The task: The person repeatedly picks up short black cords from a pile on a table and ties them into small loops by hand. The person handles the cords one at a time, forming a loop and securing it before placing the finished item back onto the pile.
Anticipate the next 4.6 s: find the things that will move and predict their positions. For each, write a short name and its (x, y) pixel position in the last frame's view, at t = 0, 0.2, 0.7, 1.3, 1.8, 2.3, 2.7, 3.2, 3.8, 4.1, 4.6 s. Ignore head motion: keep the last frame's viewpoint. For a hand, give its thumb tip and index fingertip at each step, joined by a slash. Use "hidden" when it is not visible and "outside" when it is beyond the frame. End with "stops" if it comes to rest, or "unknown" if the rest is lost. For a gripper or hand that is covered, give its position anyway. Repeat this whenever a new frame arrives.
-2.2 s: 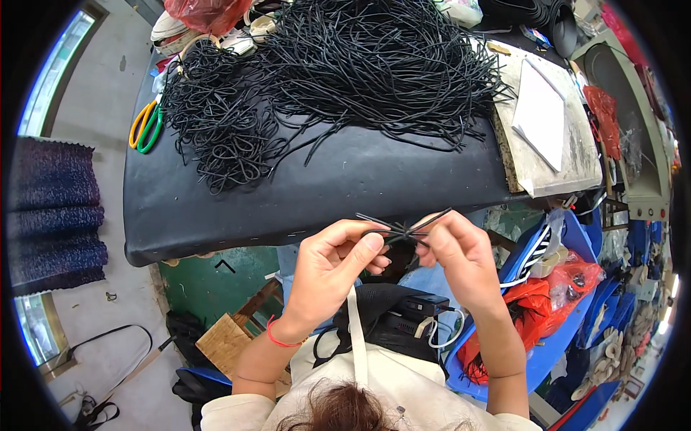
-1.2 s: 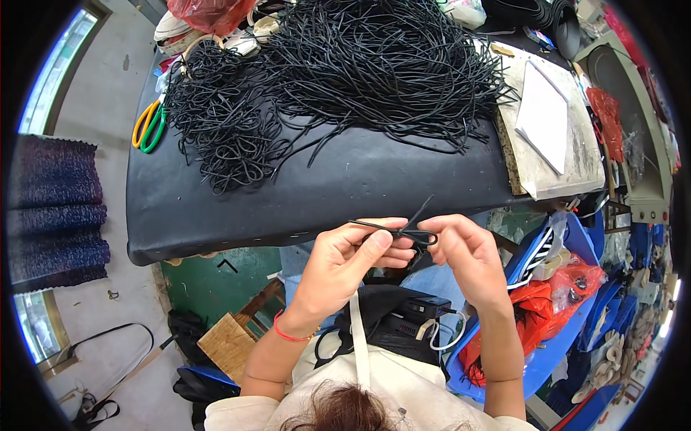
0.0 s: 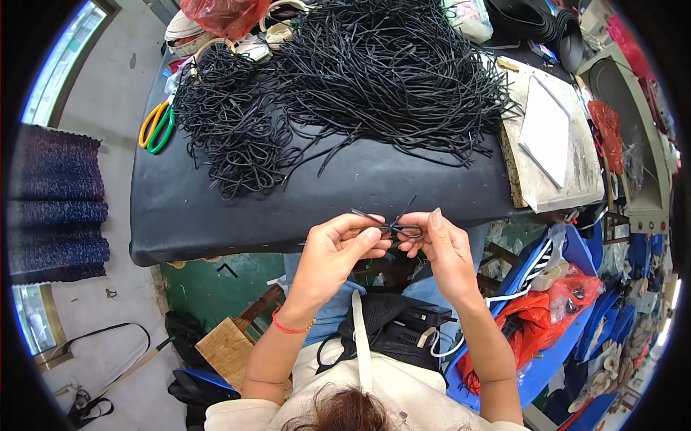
short black cord: (392, 227) (294, 181) hidden hidden hidden hidden hidden hidden hidden hidden hidden
short black cord: (429, 159) (429, 159) (409, 162) (413, 201) (376, 198) (385, 204) (382, 218) (376, 210) (392, 225) (396, 226) (399, 221)
left hand: (374, 230)/(382, 221) (295, 186)/(297, 182) (374, 197)/(388, 171) (385, 210)/(397, 195) (376, 204)/(385, 194) (379, 209)/(384, 201) (373, 213)/(380, 212) (372, 220)/(379, 216) (380, 228)/(391, 214) (378, 233)/(386, 217) (396, 236)/(389, 212)
right hand: (432, 213)/(402, 221) (420, 185)/(419, 177) (410, 175)/(418, 171) (449, 202)/(450, 187) (404, 214)/(397, 196) (399, 220)/(398, 207) (408, 233)/(402, 213) (412, 233)/(409, 217) (404, 252)/(396, 238) (407, 252)/(389, 236) (399, 230)/(409, 229)

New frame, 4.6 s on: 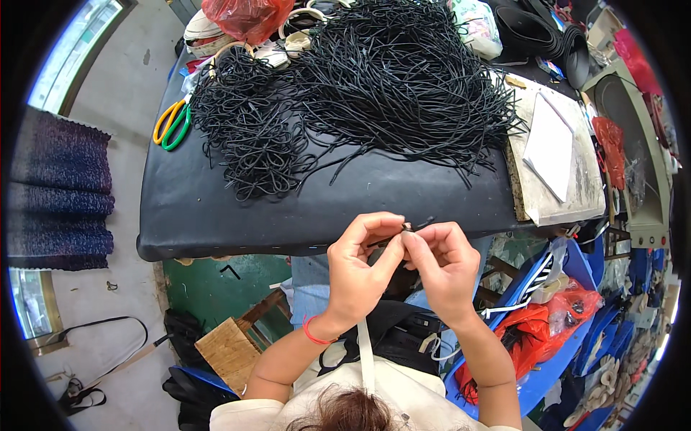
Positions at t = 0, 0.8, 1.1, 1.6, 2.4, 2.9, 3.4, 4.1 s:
short black cord: (408, 227) (421, 253) (417, 255) (416, 257) (422, 255) (417, 258) (423, 239) (418, 236)
left hand: (404, 242)/(398, 219) (413, 269)/(410, 259) (410, 267)/(408, 257) (417, 267)/(414, 251) (417, 269)/(414, 260) (417, 270)/(415, 270) (419, 248)/(417, 242) (412, 240)/(416, 243)
right hand: (407, 237)/(416, 236) (427, 223)/(431, 232) (434, 231)/(420, 256) (423, 235)/(430, 265) (423, 237)/(423, 249) (425, 248)/(427, 266) (432, 220)/(430, 234) (423, 246)/(420, 237)

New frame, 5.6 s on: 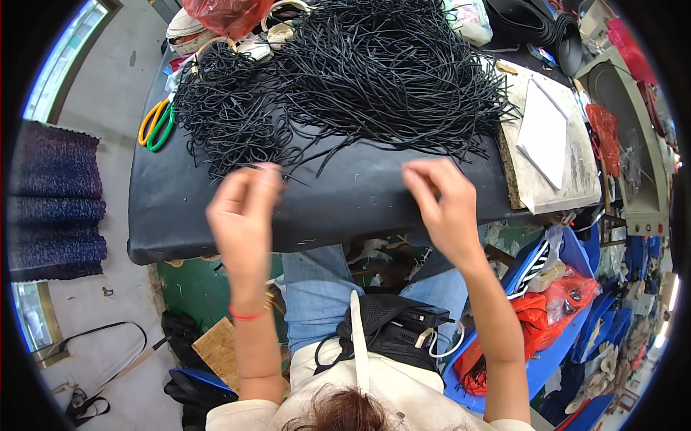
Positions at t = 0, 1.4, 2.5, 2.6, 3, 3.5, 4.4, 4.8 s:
short black cord: hidden (376, 200) (381, 226) (382, 228) (389, 222) (398, 247) (403, 235) (388, 228)
left hand: (274, 177)/(277, 176) (360, 208)/(372, 202) (373, 229)/(382, 212) (375, 229)/(381, 214) (379, 235)/(373, 215) (393, 261)/(384, 215) (393, 253)/(398, 244) (385, 237)/(388, 238)
right hand: (404, 178)/(403, 175) (390, 225)/(392, 203) (399, 251)/(388, 237) (393, 258)/(380, 245) (390, 233)/(397, 235) (403, 213)/(397, 220) (406, 205)/(405, 221) (399, 238)/(393, 232)

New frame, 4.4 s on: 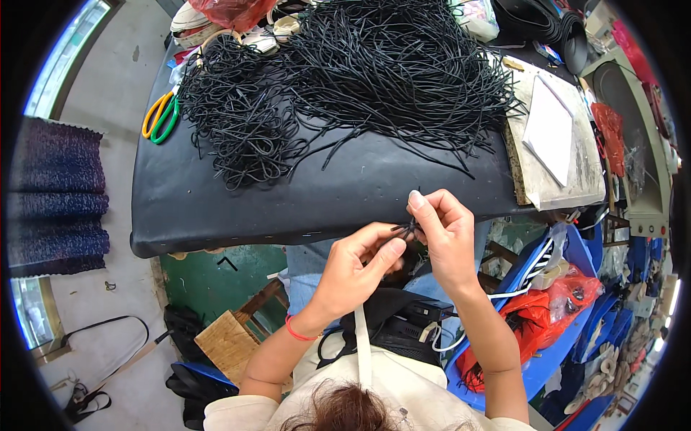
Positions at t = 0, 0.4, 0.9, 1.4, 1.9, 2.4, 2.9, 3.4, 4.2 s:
short black cord: (410, 227) (395, 220) (392, 209) (402, 228) (395, 217) (416, 229) (411, 226) (383, 210) hidden
short black cord: (437, 162) (437, 162) (437, 162) (437, 162) (437, 162) (437, 162) (437, 162) (437, 162) (413, 182)
left hand: (400, 245)/(405, 236) (392, 229)/(395, 230) (384, 206)/(391, 198) (397, 235)/(405, 233) (392, 225)/(398, 219) (411, 241)/(415, 230) (402, 230)/(409, 222) (358, 204)/(359, 202) (376, 190)/(389, 165)
right hand: (413, 197)/(412, 214) (407, 230)/(401, 223) (405, 230)/(397, 225) (414, 214)/(405, 218) (436, 198)/(420, 204) (423, 218)/(426, 226) (431, 208)/(418, 219) (407, 202)/(400, 204) (442, 180)/(446, 165)

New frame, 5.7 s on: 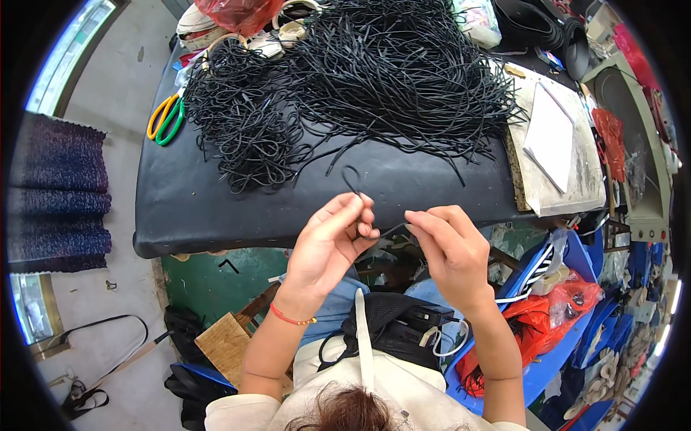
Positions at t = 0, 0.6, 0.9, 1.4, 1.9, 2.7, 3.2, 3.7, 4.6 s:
short black cord: (367, 215) (403, 236) (402, 222) (402, 232) (399, 227) (399, 236) (407, 248) (401, 256) (403, 245)
left hand: (350, 200)/(365, 202) (388, 243)/(393, 238) (388, 232)/(400, 225) (389, 234)/(397, 221) (385, 232)/(388, 215) (397, 252)/(389, 222) (407, 269)/(404, 255) (402, 272)/(395, 263) (396, 261)/(400, 247)
right hand: (414, 232)/(411, 216) (430, 228)/(427, 218) (413, 235)/(412, 226) (402, 265)/(396, 245) (399, 247)/(397, 238) (401, 230)/(412, 233) (411, 220)/(415, 232) (405, 241)/(407, 252) (412, 218)/(413, 237)

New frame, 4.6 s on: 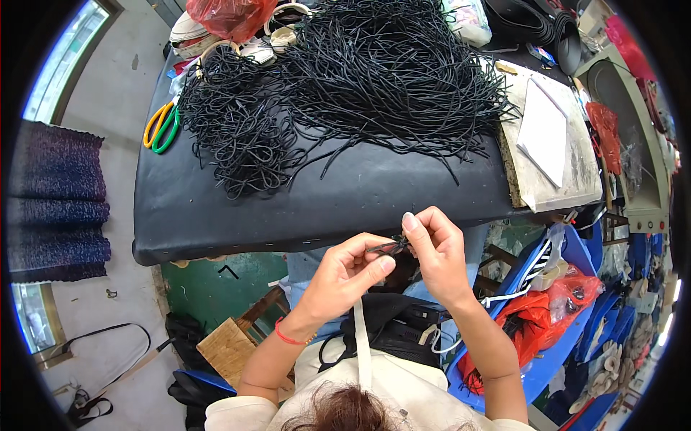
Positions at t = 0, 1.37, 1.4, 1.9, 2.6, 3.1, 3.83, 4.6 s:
short black cord: (399, 245) (387, 207) (383, 208) (400, 235) (398, 214) (408, 222) (403, 223) (228, 136)
left hand: (393, 261)/(397, 247) (383, 208)/(392, 196) (388, 214)/(396, 202) (396, 238)/(407, 242) (391, 217)/(402, 207) (397, 229)/(400, 219) (396, 232)/(397, 221) (230, 140)/(220, 141)
right hand: (407, 218)/(409, 237) (415, 230)/(413, 225) (421, 226)/(420, 220) (414, 211)/(403, 224) (422, 222)/(419, 217) (409, 230)/(411, 222) (428, 209)/(410, 220) (389, 127)/(393, 124)

